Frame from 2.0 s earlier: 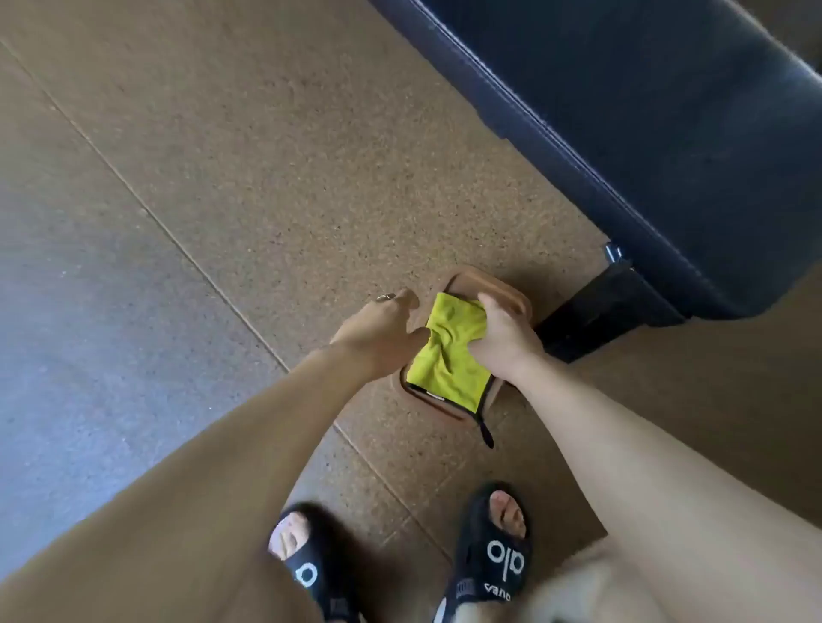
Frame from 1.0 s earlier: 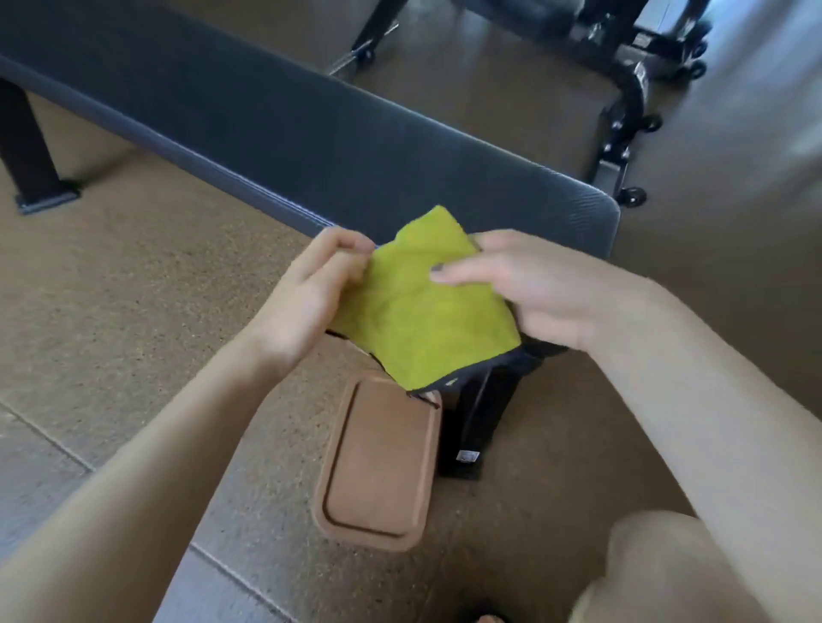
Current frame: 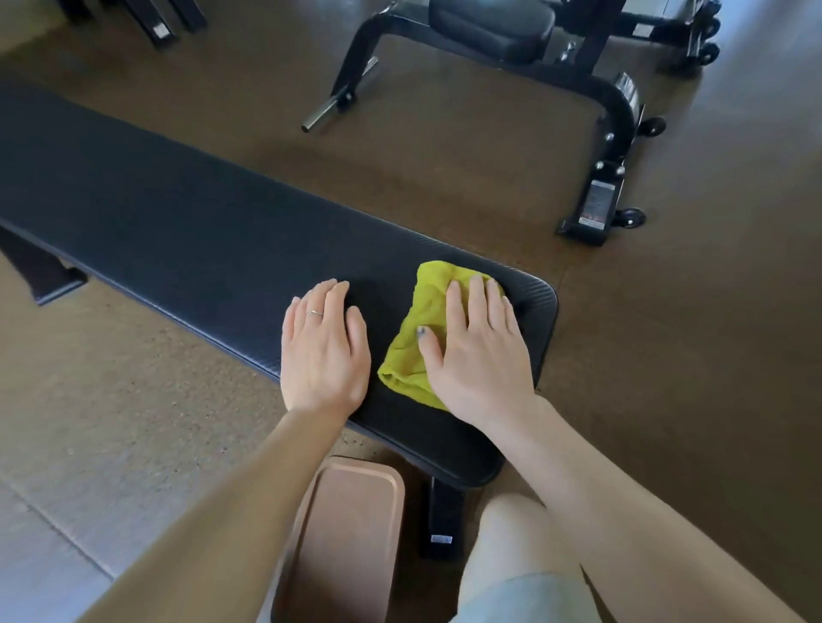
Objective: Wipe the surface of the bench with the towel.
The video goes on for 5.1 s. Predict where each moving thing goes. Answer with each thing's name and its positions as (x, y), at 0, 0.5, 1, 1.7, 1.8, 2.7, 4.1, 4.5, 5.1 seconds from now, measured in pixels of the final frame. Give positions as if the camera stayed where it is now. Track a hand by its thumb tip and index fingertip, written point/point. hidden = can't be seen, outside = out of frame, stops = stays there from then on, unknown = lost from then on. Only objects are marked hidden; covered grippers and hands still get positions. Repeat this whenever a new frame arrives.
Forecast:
yellow and dark gray towel: (437, 331) (447, 292) (448, 344) (503, 285) (502, 311) (506, 327) (470, 287) (449, 277) (413, 266)
left hand: (344, 307)/(341, 288) (339, 308)/(340, 290) (334, 312)/(340, 295) (338, 311)/(342, 295) (337, 315)/(341, 298) (338, 310)/(345, 295) (338, 313)/(346, 300) (339, 310)/(348, 298) (230, 270)/(247, 261)
right hand: (426, 325)/(459, 285) (419, 299)/(436, 259) (422, 354)/(436, 308) (488, 280)/(509, 251) (475, 323)/(502, 289) (502, 332)/(540, 299) (449, 291)/(470, 256) (443, 279)/(448, 248) (393, 269)/(407, 236)

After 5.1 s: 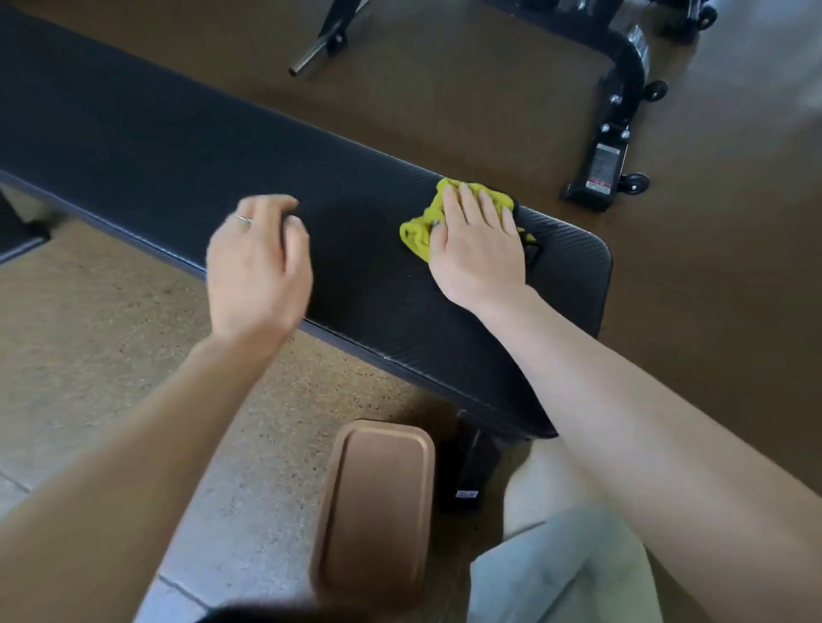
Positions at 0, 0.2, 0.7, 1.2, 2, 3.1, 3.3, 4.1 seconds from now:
yellow and dark gray towel: (460, 221) (406, 238) (457, 337) (419, 344) (371, 288) (281, 251) (308, 224) (409, 200)
left hand: (278, 217)/(288, 209) (251, 205)/(253, 224) (256, 215)/(264, 226) (248, 215)/(264, 225) (255, 216)/(268, 229) (192, 171)/(203, 191) (195, 171)/(203, 190) (184, 165)/(198, 189)
right hand: (442, 223)/(452, 189) (383, 244)/(404, 205) (435, 339)/(471, 309) (404, 340)/(433, 318) (356, 282)/(389, 256) (248, 251)/(290, 228) (285, 200)/(316, 183) (412, 169)/(429, 162)

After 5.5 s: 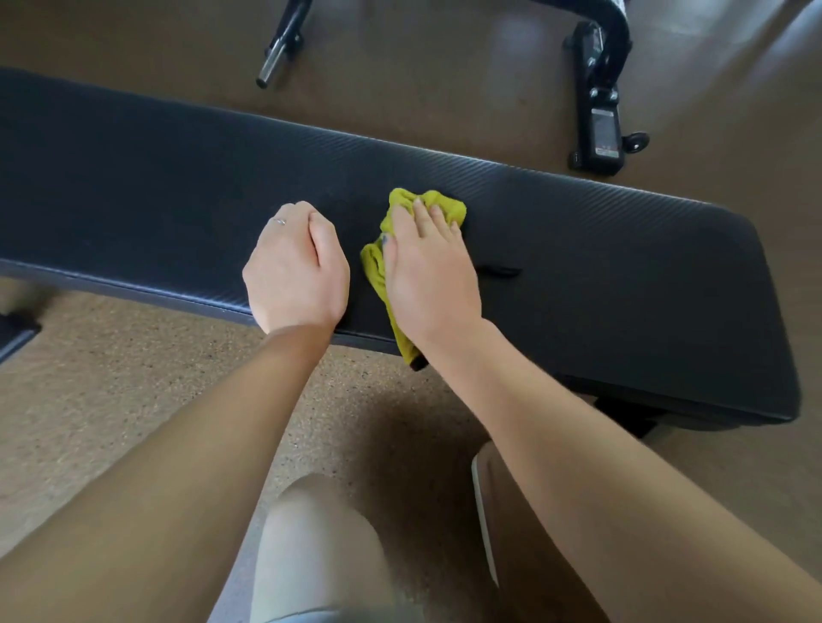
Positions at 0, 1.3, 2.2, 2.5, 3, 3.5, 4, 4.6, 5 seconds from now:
yellow and dark gray towel: (406, 259) (423, 256) (275, 232) (335, 215) (236, 167) (269, 157) (320, 157) (109, 121) (90, 133)
left hand: (303, 225)/(320, 246) (158, 196)/(165, 221) (135, 197)/(158, 216) (128, 199)/(153, 217) (136, 199)/(156, 211) (141, 205)/(156, 217) (2, 175)/(15, 172) (51, 74)/(61, 91) (63, 116)/(72, 145)
right hand: (395, 237)/(403, 209) (408, 238)/(420, 208) (256, 222)/(281, 196) (326, 198)/(335, 177) (211, 153)/(218, 137) (258, 123)/(269, 113) (308, 144)/(314, 128) (71, 74)/(56, 86) (100, 58)/(56, 93)

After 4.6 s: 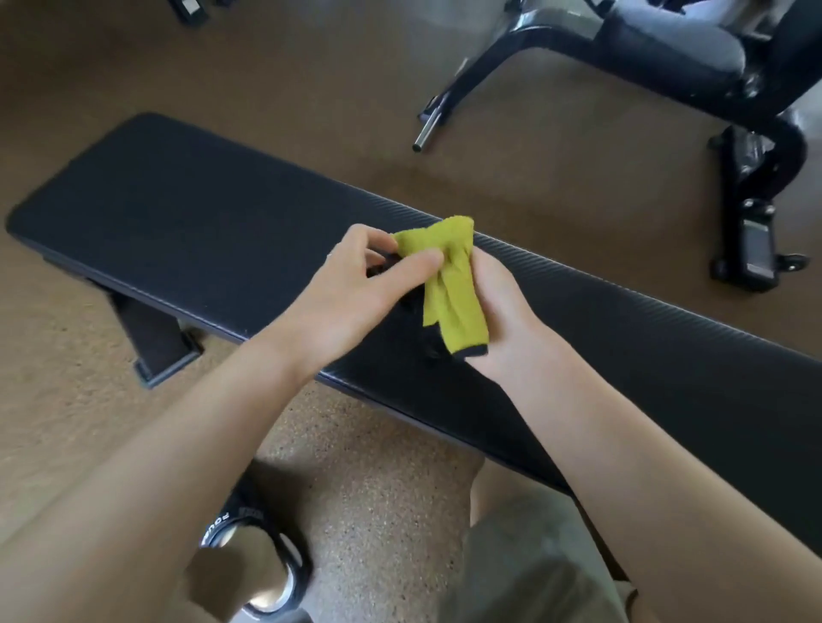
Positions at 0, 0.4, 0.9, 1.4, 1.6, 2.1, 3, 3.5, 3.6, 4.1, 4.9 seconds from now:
yellow and dark gray towel: (447, 283) (432, 293) (427, 286) (455, 337) (440, 333) (439, 302) (418, 309) (433, 306) (433, 307) (430, 348) (419, 283)
left hand: (438, 256)/(407, 246) (432, 288)/(421, 306) (404, 237)/(393, 266) (385, 360)/(396, 347) (356, 287)/(356, 267) (290, 285)/(278, 263) (282, 287)/(278, 261) (375, 286)/(352, 244) (355, 288)/(346, 247) (257, 265)/(254, 250) (258, 279)/(264, 265)
right hand: (425, 237)/(405, 243) (454, 229)/(406, 250) (452, 278)/(437, 287) (535, 403)/(519, 375) (488, 319)/(464, 308) (416, 333)/(385, 302) (413, 268)/(418, 240) (462, 273)/(449, 236) (461, 262)/(444, 224) (399, 351)/(385, 320) (382, 322)/(382, 272)

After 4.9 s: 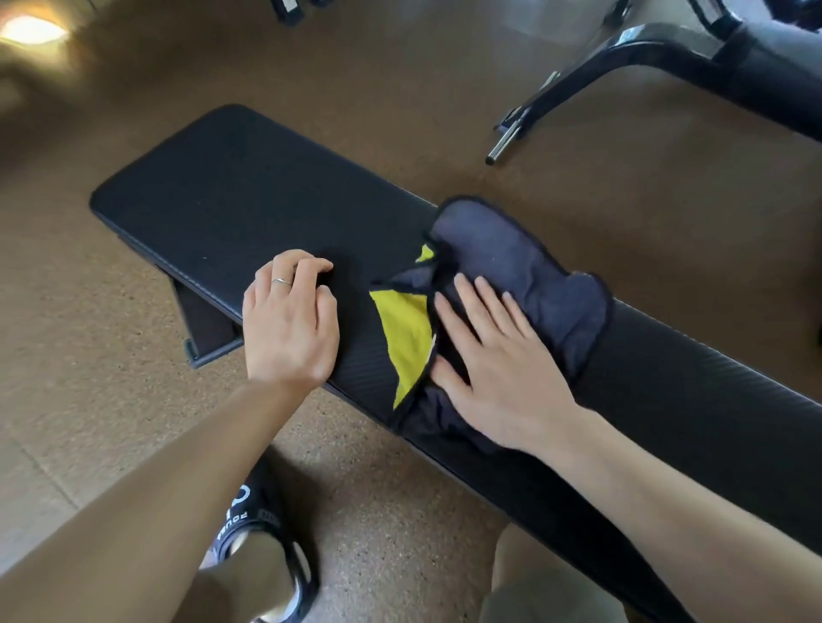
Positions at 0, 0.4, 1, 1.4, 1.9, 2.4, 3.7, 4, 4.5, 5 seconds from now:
yellow and dark gray towel: (485, 319) (464, 294) (449, 312) (456, 309) (399, 362) (416, 350) (407, 254) (409, 348) (423, 279) (403, 324)
left hand: (314, 289)/(322, 274) (319, 291)/(322, 272) (328, 286)/(330, 272) (421, 318)/(377, 297) (331, 292)/(334, 311) (369, 281)/(366, 290) (351, 288)/(368, 244) (303, 265)/(310, 249) (286, 264)/(294, 261) (287, 265)/(292, 261)
right hand: (439, 357)/(445, 299) (424, 270)/(434, 244) (438, 268)/(472, 237) (507, 284)/(522, 259) (391, 353)/(382, 350) (397, 281)/(430, 246) (456, 323)/(463, 293) (390, 330)/(413, 308) (409, 255)/(425, 253) (389, 297)/(411, 297)

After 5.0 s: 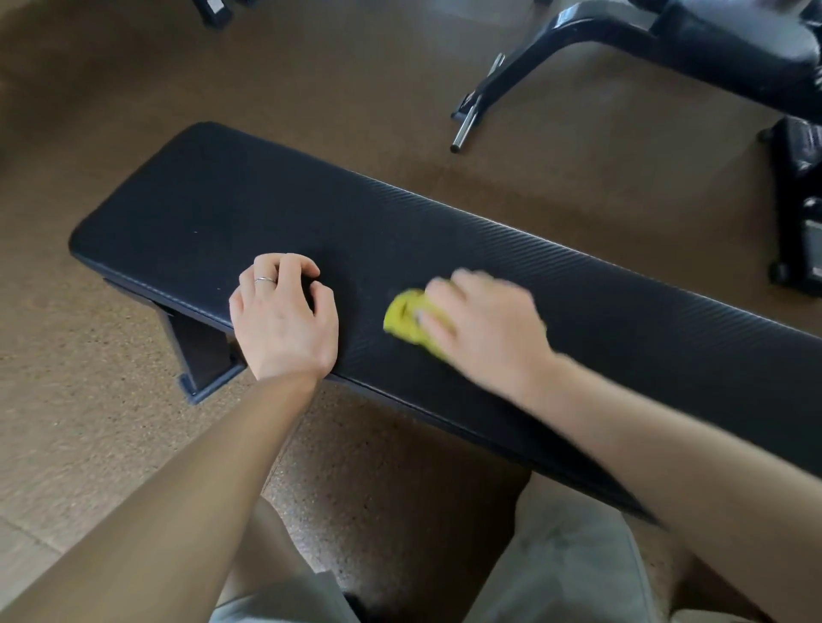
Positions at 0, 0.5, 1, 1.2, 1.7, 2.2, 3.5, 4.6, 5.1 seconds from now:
yellow and dark gray towel: (439, 326) (432, 320) (524, 387) (660, 433) (515, 426) (268, 322) (351, 217) (307, 189) (322, 155)
left hand: (309, 285)/(311, 280) (307, 287)/(311, 279) (308, 290)/(310, 281) (308, 289)/(310, 279) (218, 259)/(230, 262) (163, 222)/(176, 238) stops
right hand: (423, 302)/(441, 298) (410, 294)/(426, 286) (520, 372)/(541, 369) (658, 402)/(674, 428) (504, 400)/(519, 411) (250, 295)/(271, 309) (335, 191)/(356, 188) (288, 173)/(298, 159) (306, 132)/(319, 142)

